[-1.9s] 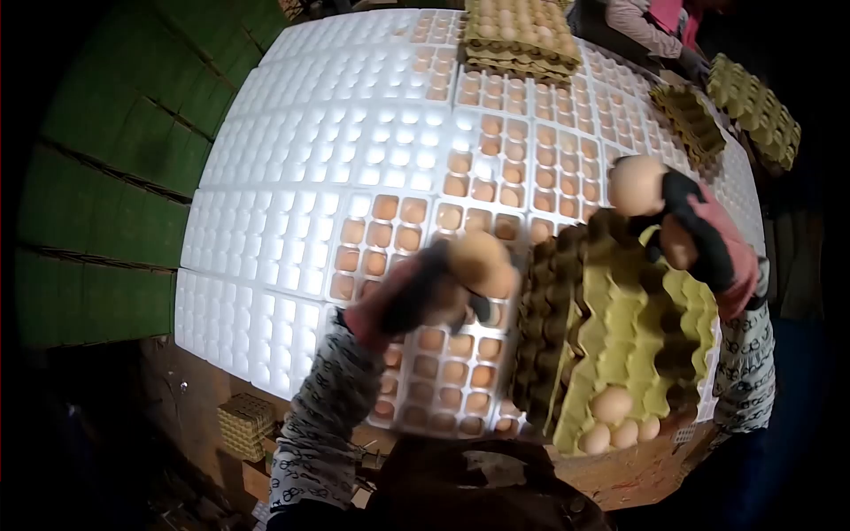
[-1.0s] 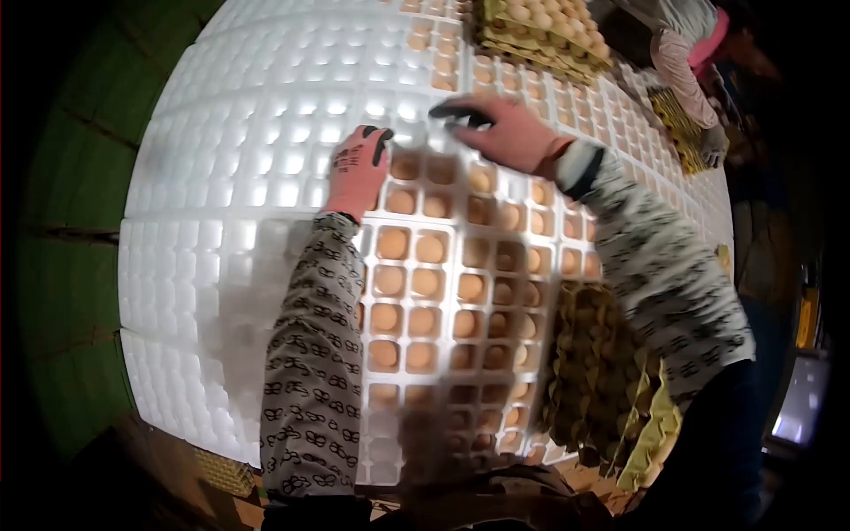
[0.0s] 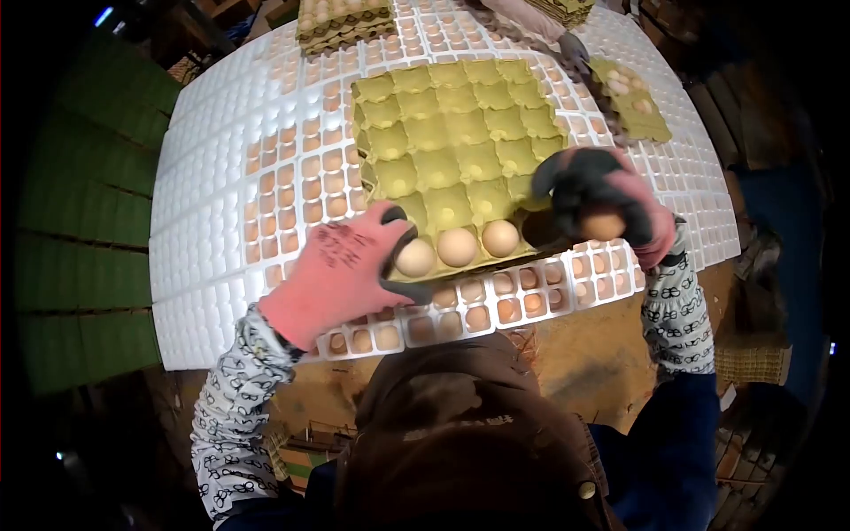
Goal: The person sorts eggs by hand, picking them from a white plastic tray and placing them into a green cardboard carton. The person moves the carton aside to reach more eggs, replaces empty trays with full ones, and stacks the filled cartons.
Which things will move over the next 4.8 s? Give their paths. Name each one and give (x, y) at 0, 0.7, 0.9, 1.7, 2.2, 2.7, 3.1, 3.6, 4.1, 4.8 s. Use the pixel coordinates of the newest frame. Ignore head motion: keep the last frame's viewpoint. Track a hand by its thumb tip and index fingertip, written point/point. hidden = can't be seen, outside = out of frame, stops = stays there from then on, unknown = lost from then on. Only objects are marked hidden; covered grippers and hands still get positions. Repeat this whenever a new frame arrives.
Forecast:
green cardboard egg tray: (458, 157) (458, 157) (458, 157) (458, 157) (458, 157) (458, 157) (500, 168) (484, 173) (333, 195) (500, 125)
brown egg: (416, 256) (309, 277) (241, 277) (218, 297) hidden hidden hidden hidden hidden hidden
brown egg: (458, 247) (271, 252) (244, 253) hidden hidden hidden hidden hidden hidden hidden
brown egg: (501, 238) (356, 215) (227, 244) (228, 284) (229, 281) hidden hidden hidden hidden hidden
brown egg: (602, 223) (479, 119) (446, 98) hidden hidden hidden hidden hidden hidden hidden
brown egg: (539, 228) (622, 169) (486, 71) (257, 203) hidden hidden hidden hidden hidden hidden
left hand: (400, 292)/(404, 236) (325, 245)/(358, 215) (233, 250)/(247, 241) (234, 294)/(223, 276) (233, 286)/(224, 272) (235, 306)/(230, 291) (379, 240)/(375, 211) (360, 205)/(379, 197) (225, 243)/(237, 232) (180, 227)/(171, 199)
right hand: (597, 174)/(554, 176) (626, 163)/(604, 154) (472, 51)/(461, 79) (241, 213)/(251, 200) (255, 288)/(266, 273) (259, 338)/(241, 309) (593, 187)/(592, 152) (597, 221)/(610, 194) (375, 221)/(389, 192) (556, 151)/(557, 134)

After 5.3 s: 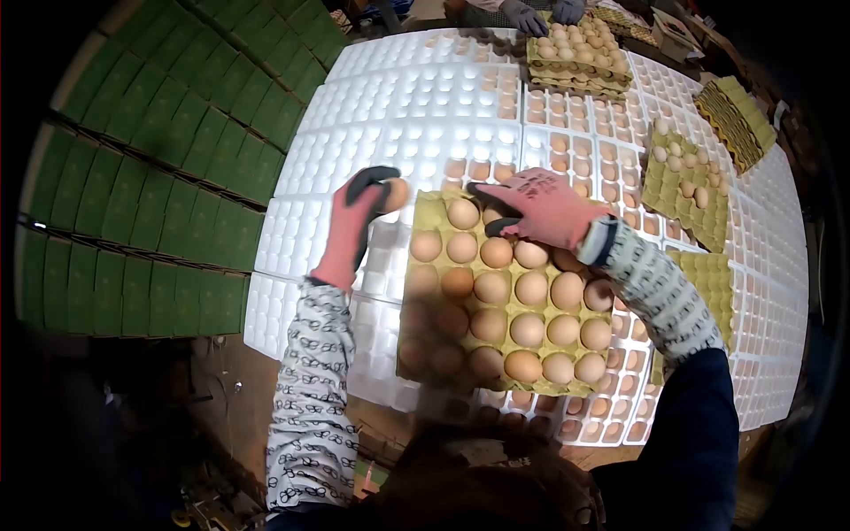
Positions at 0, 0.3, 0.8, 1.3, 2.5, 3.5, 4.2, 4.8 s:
brown egg: (392, 194) (399, 239) (404, 223) (409, 208) hidden hidden hidden hidden
brown egg: (462, 212) (462, 212) (465, 211) (400, 183) (374, 180) hidden hidden hidden
brown egg: (425, 244) (424, 241) (431, 216) (438, 191) hidden hidden hidden hidden
brown egg: (497, 216) (606, 175) hidden hidden hidden hidden hidden hidden
left hand: (394, 193)/(388, 183) (417, 259)/(426, 228) (445, 229)/(460, 192) (390, 181)/(417, 181) (373, 183)/(365, 170) (359, 234)/(382, 227) (394, 336)/(403, 295) (339, 248)/(342, 235)
right hand: (504, 230)/(485, 178) (609, 160)/(588, 135) (588, 188)/(574, 165) (690, 166)/(692, 168) (421, 134)/(414, 134) (541, 242)/(528, 211) (467, 296)/(444, 256) (382, 249)/(377, 235)

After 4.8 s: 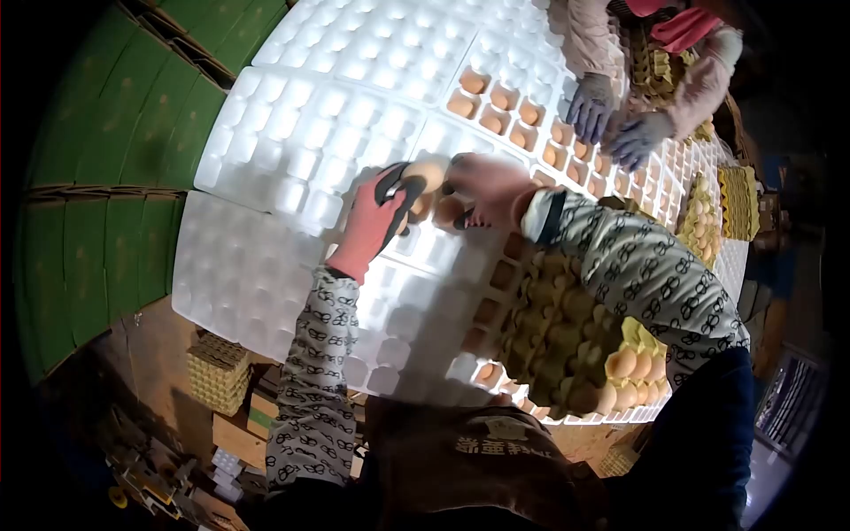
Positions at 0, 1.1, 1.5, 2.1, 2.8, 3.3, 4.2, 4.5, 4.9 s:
brown egg: hidden (640, 435) (617, 423) hidden hidden hidden hidden hidden hidden
brown egg: (603, 395) (603, 395) (603, 395) (545, 405) hidden hidden hidden hidden hidden
brown egg: hidden hidden hidden hidden hidden (650, 363) (650, 363) (673, 360) (647, 407)
brown egg: hidden hidden hidden (635, 391) (635, 391) (635, 391) (635, 391) (635, 391) (670, 412)
left hand: (407, 191)/(408, 167) (683, 387)/(685, 350) (594, 429)/(615, 392) (564, 436)/(566, 377) (429, 233)/(418, 204) (518, 237)/(534, 209) (689, 367)/(686, 342) (686, 394)/(685, 358) (662, 441)/(683, 402)
right hand: (464, 207)/(452, 180) (643, 391)/(664, 350) (629, 409)/(627, 385) (722, 300)/(708, 260) (501, 184)/(502, 164) (734, 342)/(740, 295) (696, 367)/(704, 341) (722, 362)/(730, 326) (730, 351)/(726, 325)

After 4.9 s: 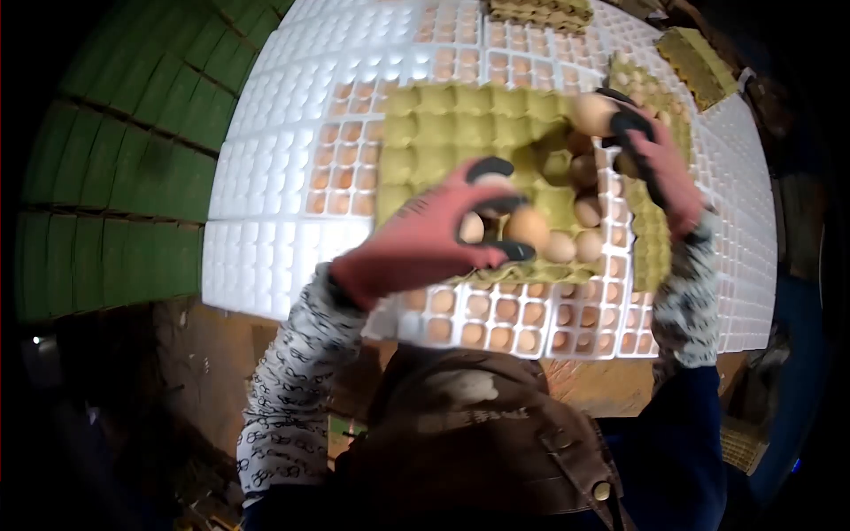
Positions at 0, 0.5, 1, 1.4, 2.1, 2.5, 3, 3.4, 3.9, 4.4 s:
green cardboard egg tray: (489, 179) (489, 179) (489, 179) (489, 179) (489, 179) (489, 179) (489, 179) (489, 179) (489, 179) (652, 167)
brown egg: (527, 228) (350, 268) (347, 265) hidden hidden hidden hidden hidden hidden hidden
brown egg: (559, 247) (559, 247) (559, 247) (559, 247) (644, 244) (639, 169) (376, 305) hidden hidden hidden
brown egg: (588, 210) (588, 210) (588, 210) (588, 210) (588, 210) (631, 138) (370, 262) hidden hidden hidden
brown egg: (585, 171) (585, 171) (585, 171) (585, 171) (589, 172) (508, 102) (288, 254) hidden hidden hidden
brown egg: (582, 142) (582, 142) (582, 142) (582, 142) (517, 136) (466, 135) (275, 281) hidden hidden hidden
left hand: (509, 262)/(519, 199) (331, 278)/(343, 268) (337, 294)/(336, 267) (347, 254)/(349, 223) (587, 176)/(590, 150) (486, 110)/(508, 94) (261, 254)/(283, 249) (301, 257)/(295, 238) (282, 235)/(283, 216) (419, 129)/(446, 105)
right hand: (617, 126)/(599, 109) (377, 321)/(377, 292) (385, 325)/(385, 303) (546, 290)/(567, 241) (625, 248)/(630, 211) (614, 178)/(618, 130) (355, 246)/(353, 236) (338, 262)/(341, 230) (306, 288)/(295, 256) (706, 265)/(710, 254)

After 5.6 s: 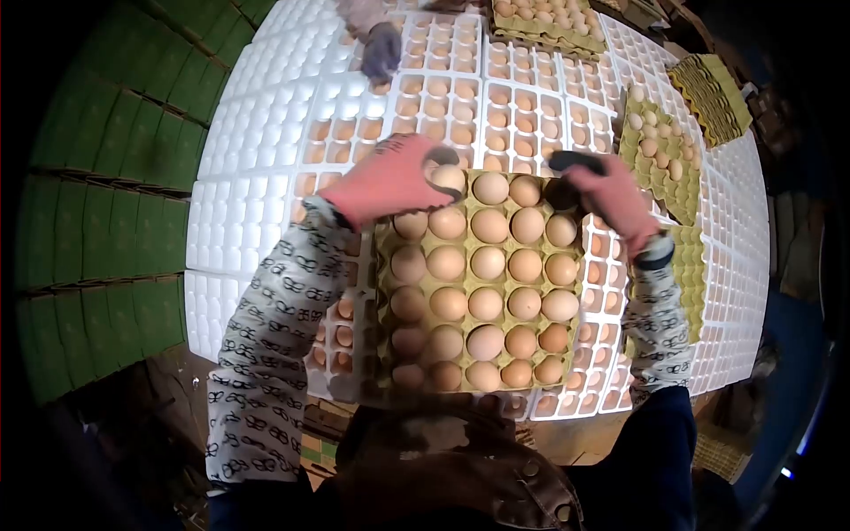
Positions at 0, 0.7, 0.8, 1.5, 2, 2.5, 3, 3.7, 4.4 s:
brown egg: (448, 179) (263, 275) (263, 333) (285, 355) hidden hidden hidden hidden hidden
brown egg: hidden (292, 278) (292, 338) hidden hidden hidden hidden hidden hidden
brown egg: hidden (271, 315) (277, 369) hidden hidden hidden hidden hidden hidden
brown egg: hidden (502, 178) (456, 267) hidden hidden hidden hidden hidden hidden
brown egg: hidden hidden hidden hidden hidden (407, 373) (407, 373) (297, 339) hidden
brown egg: hidden hidden hidden hidden hidden hidden (450, 296) (291, 308) hidden
left hand: (455, 181)/(451, 150) (255, 274)/(290, 256) (248, 328)/(280, 321) (293, 369)/(276, 347) (268, 357)/(251, 342) (421, 333)/(403, 280) (395, 358)/(395, 320) (266, 364)/(280, 344) (212, 313)/(205, 297)
right hand: (563, 175)/(563, 171) (524, 190)/(513, 170) (441, 277)/(437, 242) (335, 404)/(326, 375) (262, 369)/(252, 343) (456, 279)/(468, 234) (472, 308)/(446, 260) (293, 321)/(298, 298) (239, 293)/(240, 277)

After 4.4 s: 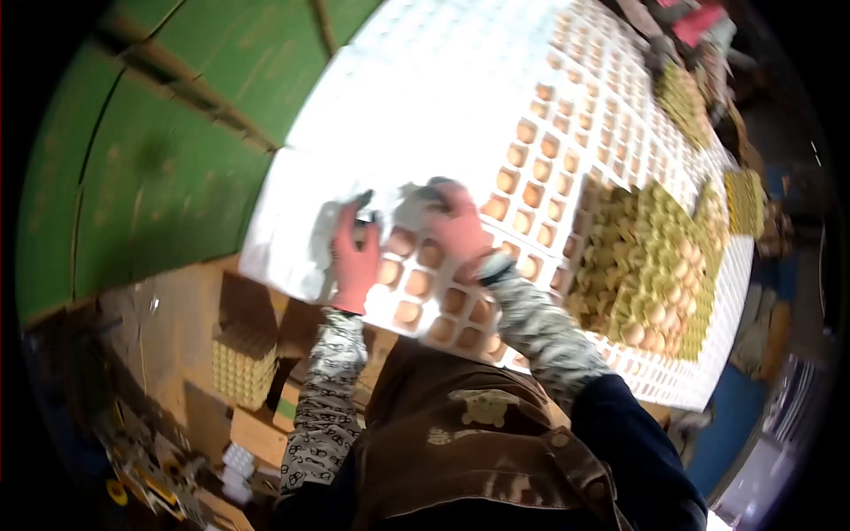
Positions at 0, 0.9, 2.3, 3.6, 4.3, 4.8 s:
brown egg: hidden hidden hidden (725, 307) (705, 303) (681, 298)
brown egg: hidden hidden hidden (693, 309) (697, 307) (703, 268)
brown egg: hidden hidden hidden (684, 274) (684, 274) (587, 225)
left hand: (374, 222)/(366, 195) (680, 329)/(680, 305) (349, 312)/(320, 289) (692, 264)/(706, 234) (726, 265)/(724, 239) (589, 263)/(589, 230)
right hand: (427, 209)/(430, 189) (707, 324)/(699, 307) (338, 274)/(316, 251) (723, 308)/(730, 295) (695, 316)/(702, 294) (705, 273)/(686, 246)

